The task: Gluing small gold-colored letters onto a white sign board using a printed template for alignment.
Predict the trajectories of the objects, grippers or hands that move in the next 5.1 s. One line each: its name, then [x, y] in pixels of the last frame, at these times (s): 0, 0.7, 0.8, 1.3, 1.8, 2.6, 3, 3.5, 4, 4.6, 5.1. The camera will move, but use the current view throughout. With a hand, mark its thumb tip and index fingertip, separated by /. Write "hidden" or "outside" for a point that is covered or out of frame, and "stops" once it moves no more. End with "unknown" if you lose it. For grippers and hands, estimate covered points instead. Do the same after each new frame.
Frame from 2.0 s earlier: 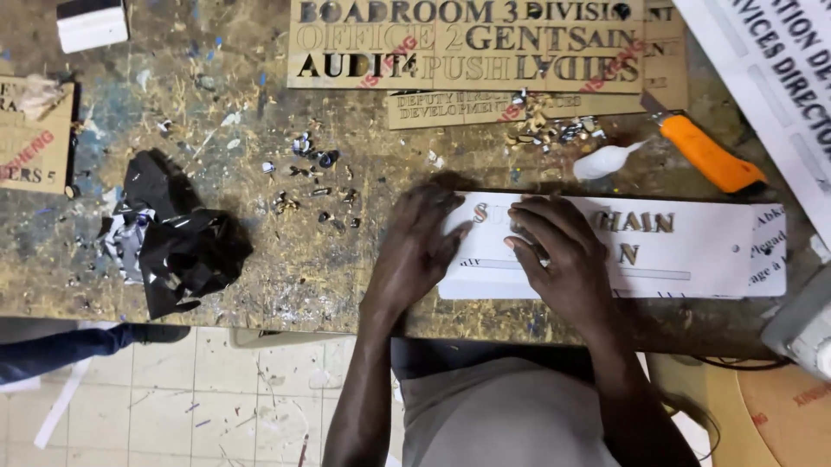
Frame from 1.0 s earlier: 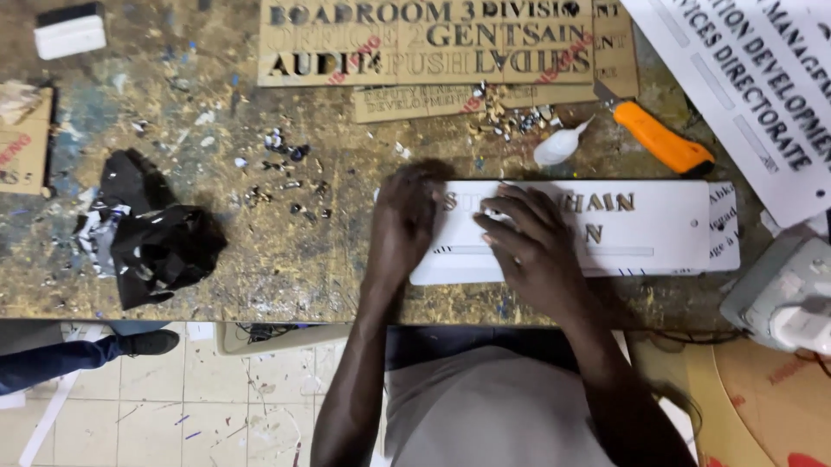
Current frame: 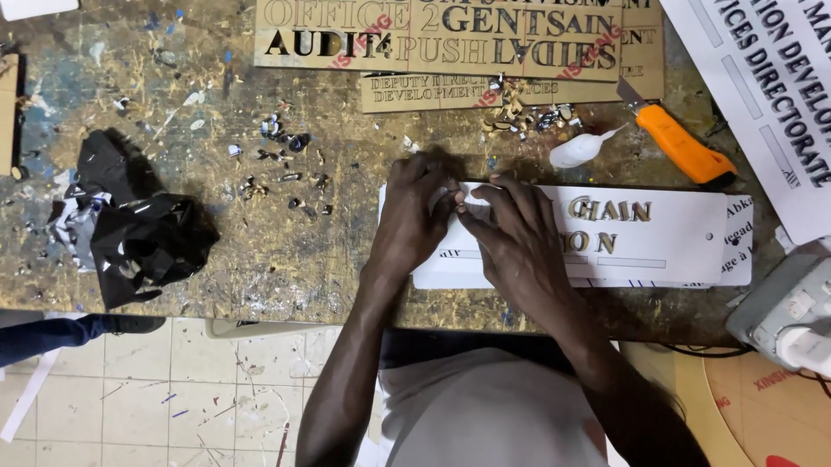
small white glue bottle: [578, 150] [578, 150] [578, 150] [578, 150] [578, 150] [578, 150] [576, 151] [580, 150] [633, 212] [665, 207] [629, 204]
small gold letter U: hidden hidden hidden hidden hidden [500, 213] [500, 213] [495, 212] [487, 208] [476, 210] [460, 209]
left hand: [465, 195]/[460, 190] [465, 197]/[458, 197] [466, 195]/[460, 195] [461, 209]/[462, 204] [456, 208]/[458, 206] [461, 206]/[466, 198] [463, 205]/[465, 201] [502, 229]/[498, 203] [497, 221]/[488, 201] [480, 221]/[474, 197] [462, 219]/[461, 199]
right hand: [486, 235]/[464, 224] [487, 234]/[462, 217] [486, 234]/[462, 220] [488, 237]/[461, 220] [494, 236]/[462, 220] [566, 207]/[555, 190] [580, 170]/[605, 148] [562, 159]/[575, 133] [617, 215]/[652, 183] [639, 206]/[707, 175] [608, 212]/[631, 184]

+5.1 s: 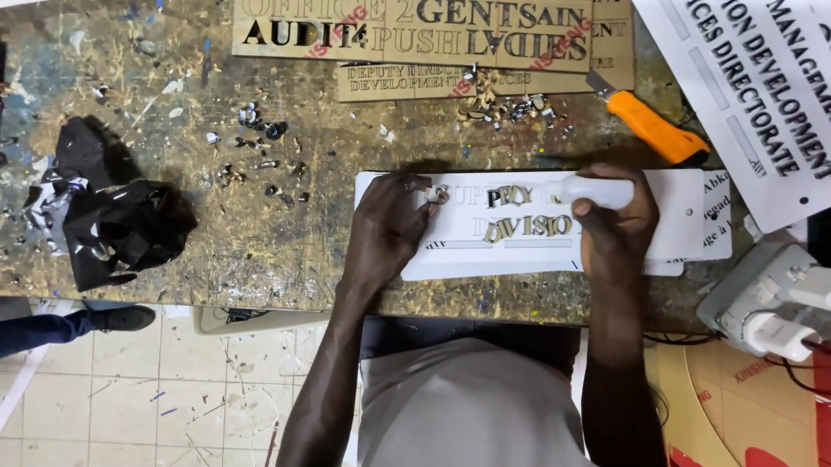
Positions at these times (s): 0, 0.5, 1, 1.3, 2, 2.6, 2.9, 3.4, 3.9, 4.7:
small white glue bottle: [597, 192] [562, 193] [578, 184] [576, 188] [539, 199] [535, 202] [533, 202] [533, 208] [536, 214] [546, 211]
small gold letter U: [430, 195] [432, 190] [456, 200] [449, 192] [429, 172] stops
left hand: [433, 206]/[431, 185] [437, 205]/[425, 192] [461, 218]/[464, 192] [446, 183]/[428, 148] [434, 184]/[421, 167] stops
right hand: [576, 199]/[599, 172] [544, 202]/[572, 181] [560, 190]/[588, 174] [557, 195]/[584, 178] [528, 203]/[549, 189] [521, 209]/[543, 194] [519, 210]/[541, 194] [522, 213]/[544, 196] [524, 218]/[546, 201] [533, 214]/[553, 198]

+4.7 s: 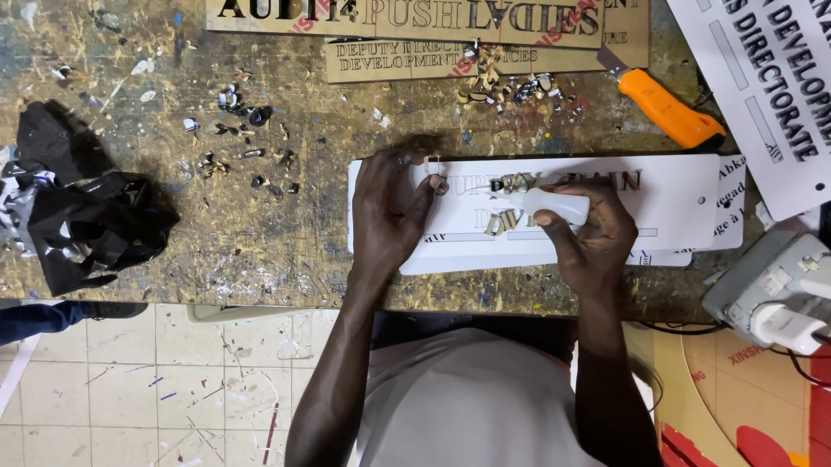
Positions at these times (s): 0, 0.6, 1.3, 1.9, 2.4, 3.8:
small white glue bottle: [554, 205] [555, 199] [576, 195] [564, 109] stops
small gold letter U: [432, 165] [432, 165] [434, 164] [443, 190] [443, 189] [481, 190]
left hand: [436, 178]/[424, 157] [435, 177]/[425, 158] [438, 180]/[427, 156] [458, 204]/[452, 179] [467, 213]/[456, 189] [324, 162]/[288, 120]
right hand: [540, 207]/[561, 190] [538, 205]/[564, 188] [555, 199]/[584, 180] [557, 124]/[569, 91] [502, 203]/[503, 176] [481, 200]/[480, 180]

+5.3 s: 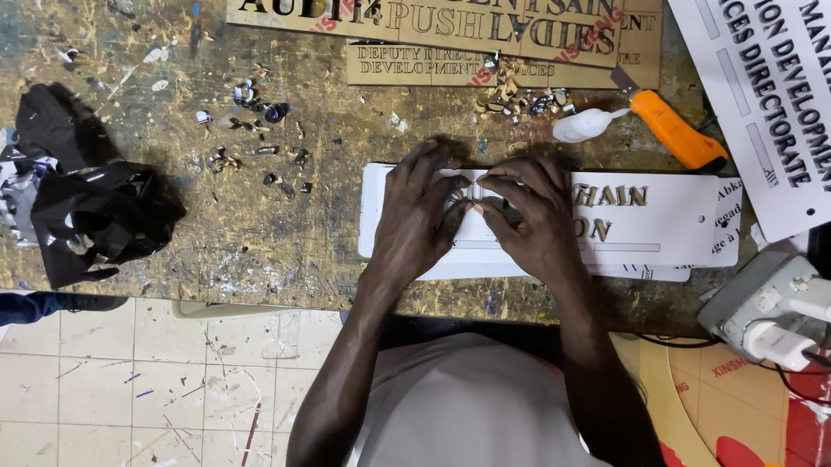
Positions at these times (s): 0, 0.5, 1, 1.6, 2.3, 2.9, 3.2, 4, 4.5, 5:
left hand: [467, 202]/[468, 188] [462, 207]/[469, 174] [460, 208]/[468, 181] [457, 204]/[467, 185] [451, 200]/[467, 186] [452, 201]/[467, 189] [452, 199]/[467, 189] [458, 198]/[471, 186] [460, 198]/[469, 180] [470, 203]/[470, 183]

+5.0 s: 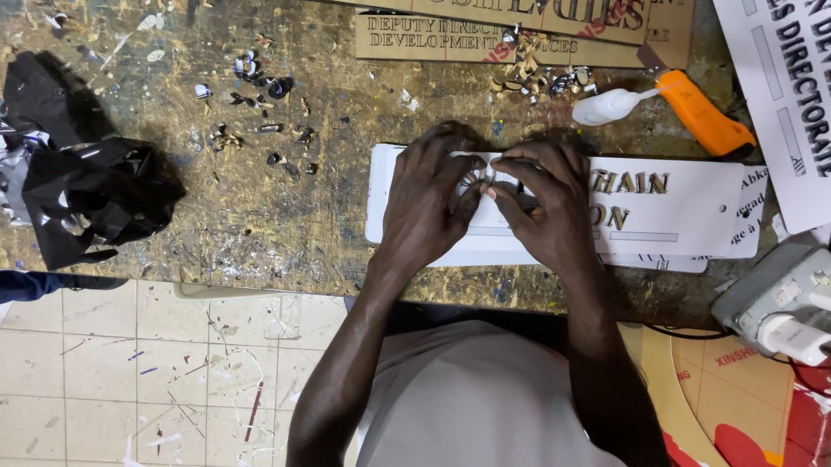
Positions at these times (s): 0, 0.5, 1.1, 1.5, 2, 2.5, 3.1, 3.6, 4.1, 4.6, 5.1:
right hand: [492, 183]/[491, 164] [491, 183]/[491, 164] [492, 183]/[492, 164] [516, 173]/[498, 159] [513, 191]/[489, 188] [514, 199]/[490, 194] [511, 205]/[491, 197] [523, 194]/[493, 180] [521, 197]/[489, 180] [528, 200]/[496, 183] [521, 207]/[492, 190]

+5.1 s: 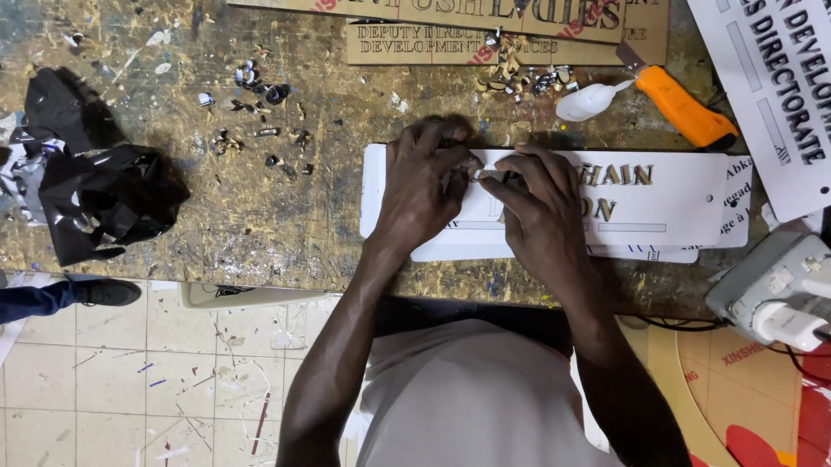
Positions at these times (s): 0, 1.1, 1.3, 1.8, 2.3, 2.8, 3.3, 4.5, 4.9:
left hand: [467, 175]/[473, 173] [464, 178]/[476, 172] [464, 180]/[475, 172] [471, 173]/[475, 167] [480, 160]/[478, 153] [479, 164]/[474, 158] [478, 163]/[474, 158] [481, 163]/[474, 154] [474, 166]/[472, 155]
right hand: [510, 199]/[480, 183] [536, 198]/[506, 186] [522, 199]/[495, 188] [516, 200]/[480, 181] [513, 200]/[480, 186] [525, 196]/[501, 178] [540, 194]/[520, 183] [508, 198]/[478, 184] [530, 185]/[502, 169]

